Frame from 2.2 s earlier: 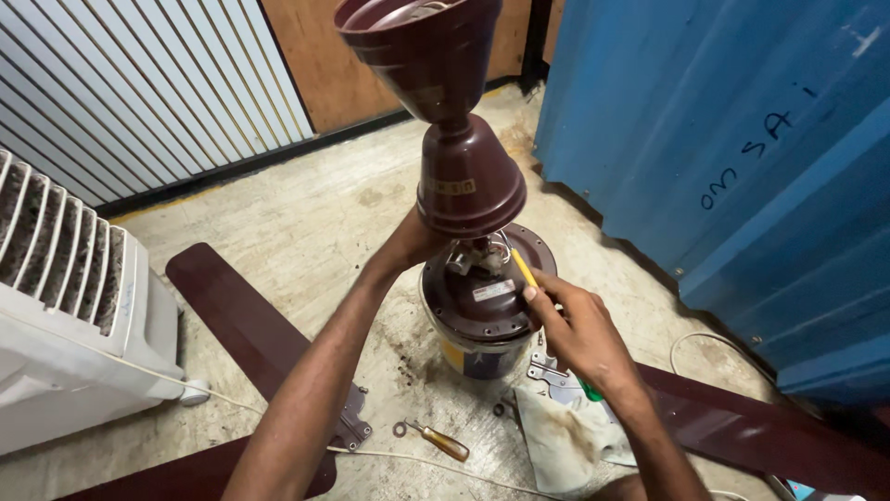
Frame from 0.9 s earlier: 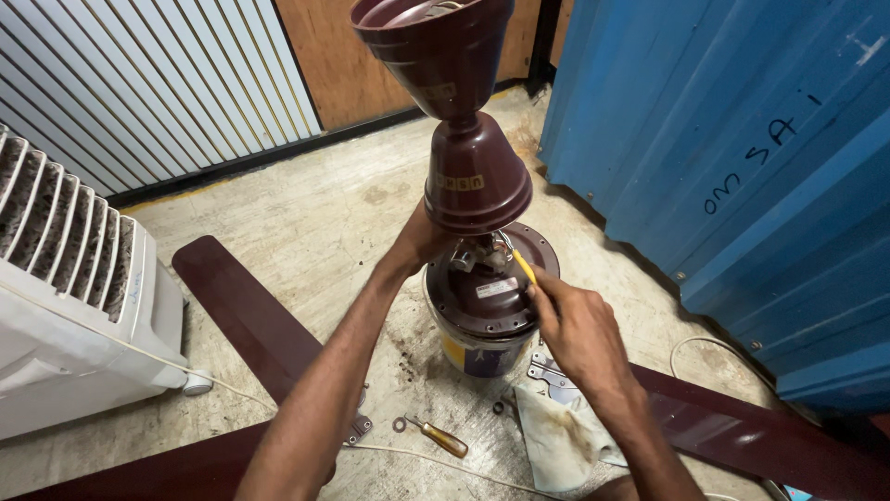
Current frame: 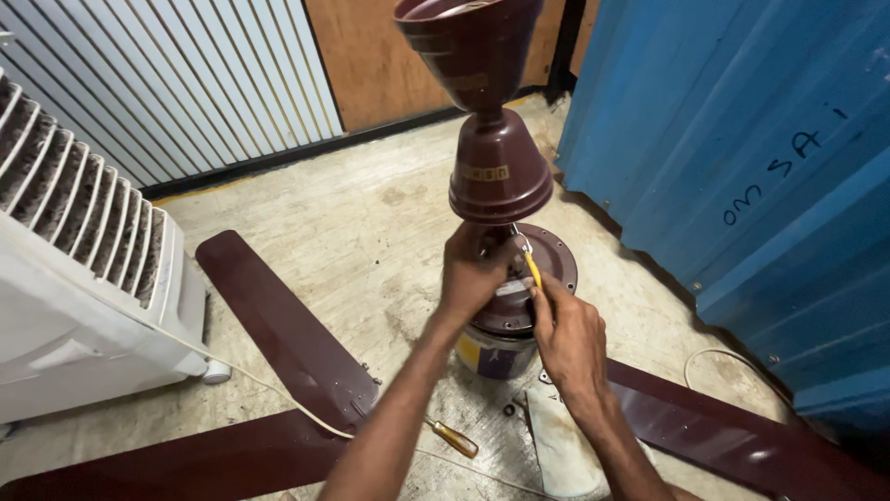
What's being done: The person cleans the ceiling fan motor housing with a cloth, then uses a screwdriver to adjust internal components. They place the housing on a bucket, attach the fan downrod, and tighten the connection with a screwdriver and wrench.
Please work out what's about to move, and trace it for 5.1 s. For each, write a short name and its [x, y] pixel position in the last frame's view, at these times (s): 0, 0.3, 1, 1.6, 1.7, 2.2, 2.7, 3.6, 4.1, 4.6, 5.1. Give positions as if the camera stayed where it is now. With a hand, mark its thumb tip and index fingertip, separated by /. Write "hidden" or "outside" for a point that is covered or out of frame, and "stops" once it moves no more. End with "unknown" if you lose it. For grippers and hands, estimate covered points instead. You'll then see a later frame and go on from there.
screwdriver with green handle and yellow shaft: [547, 303] [550, 285] [548, 253] [551, 249] [548, 244] [624, 311] [564, 385] [585, 312] [557, 299] [565, 399] [503, 390]
maroon ceiling fan motor with downrod and canopies: [501, 192] [501, 183] [502, 174] [512, 171] [507, 174] [510, 181] [507, 186] [499, 187] stops
left hand: [523, 243]/[509, 227] [517, 238]/[503, 225] [502, 231]/[506, 226] [502, 232]/[507, 233] [502, 233]/[511, 238] [505, 239]/[515, 236] [504, 241]/[514, 240] [507, 259]/[506, 239] [500, 246]/[505, 236] [517, 250]/[509, 238] [525, 250]/[516, 241]
right hand: [535, 290]/[539, 274] [540, 281]/[541, 267] [525, 224]/[524, 232] [524, 218]/[523, 235] [529, 206]/[530, 223] [596, 296]/[596, 298] [541, 368]/[540, 363] [565, 298]/[562, 290] [541, 292]/[538, 274] [565, 387]/[570, 367] [722, 450]/[717, 439]

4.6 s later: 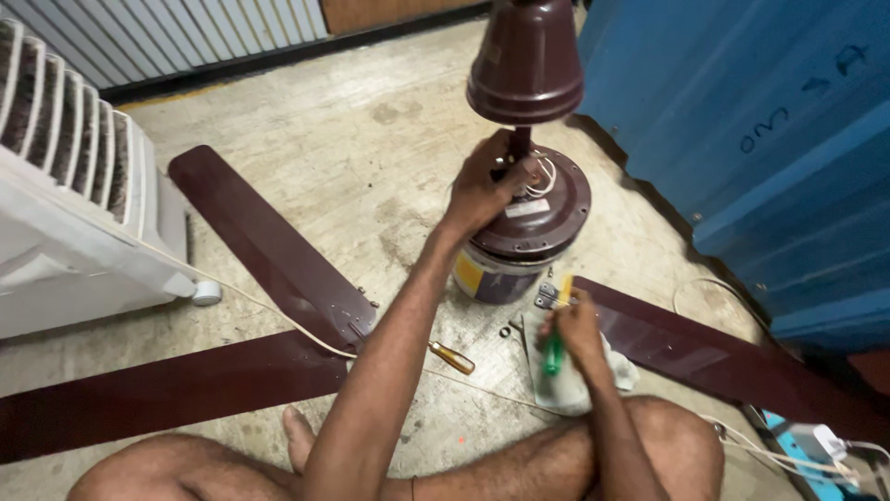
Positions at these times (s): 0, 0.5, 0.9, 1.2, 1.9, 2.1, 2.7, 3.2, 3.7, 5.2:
screwdriver with green handle and yellow shaft: [559, 320] [496, 311] stops
steel ring wrench: hidden hidden [725, 441] [691, 394] [575, 237] [586, 250] [592, 240] [564, 248] [562, 227] [603, 244]
left hand: [537, 161]/[525, 150] [545, 162]/[534, 153] [545, 170]/[531, 147] [534, 171]/[521, 145] [525, 169]/[521, 136] [527, 169]/[520, 136] [513, 155]/[520, 138] [518, 150]/[522, 139] [515, 146]/[521, 145] [516, 144]/[520, 132]
right hand: [560, 308]/[565, 290] [705, 364]/[702, 354] [745, 450]/[744, 442] [775, 480]/[834, 445] [566, 167]/[549, 189] [573, 160]/[552, 181] [561, 161]/[549, 172] [555, 171]/[533, 201] [558, 296]/[551, 239] [605, 274]/[610, 243]

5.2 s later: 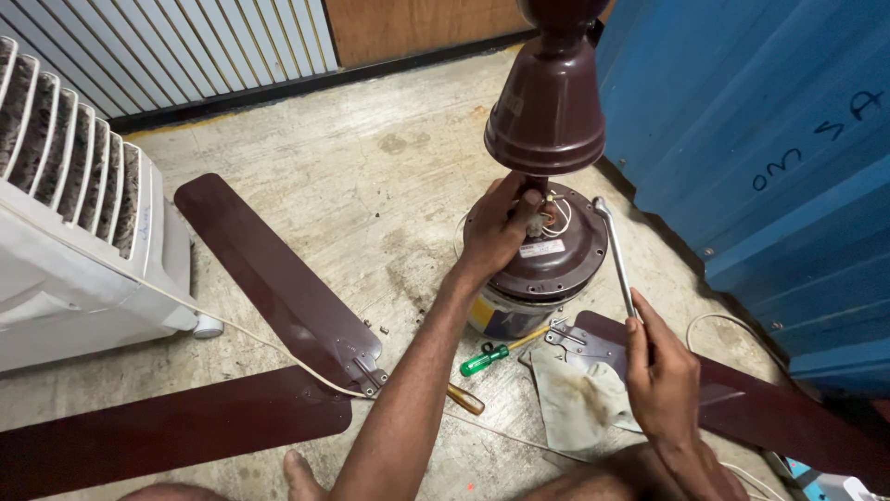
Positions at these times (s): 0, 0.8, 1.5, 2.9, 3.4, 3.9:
steel ring wrench: [627, 289] [591, 282] [592, 275] [598, 285] [598, 285] hidden
maroon ceiling fan motor with downrod and canopies: [545, 139] [546, 137] [544, 137] [555, 134] [533, 161] [521, 147]
left hand: [538, 189]/[541, 176] [538, 188]/[550, 188] [542, 193]/[540, 179] [568, 203]/[560, 191] [557, 195]/[552, 185] [547, 184]/[543, 181]
right hand: [631, 323]/[636, 290] [595, 322]/[602, 288] [605, 313]/[609, 297] unknown

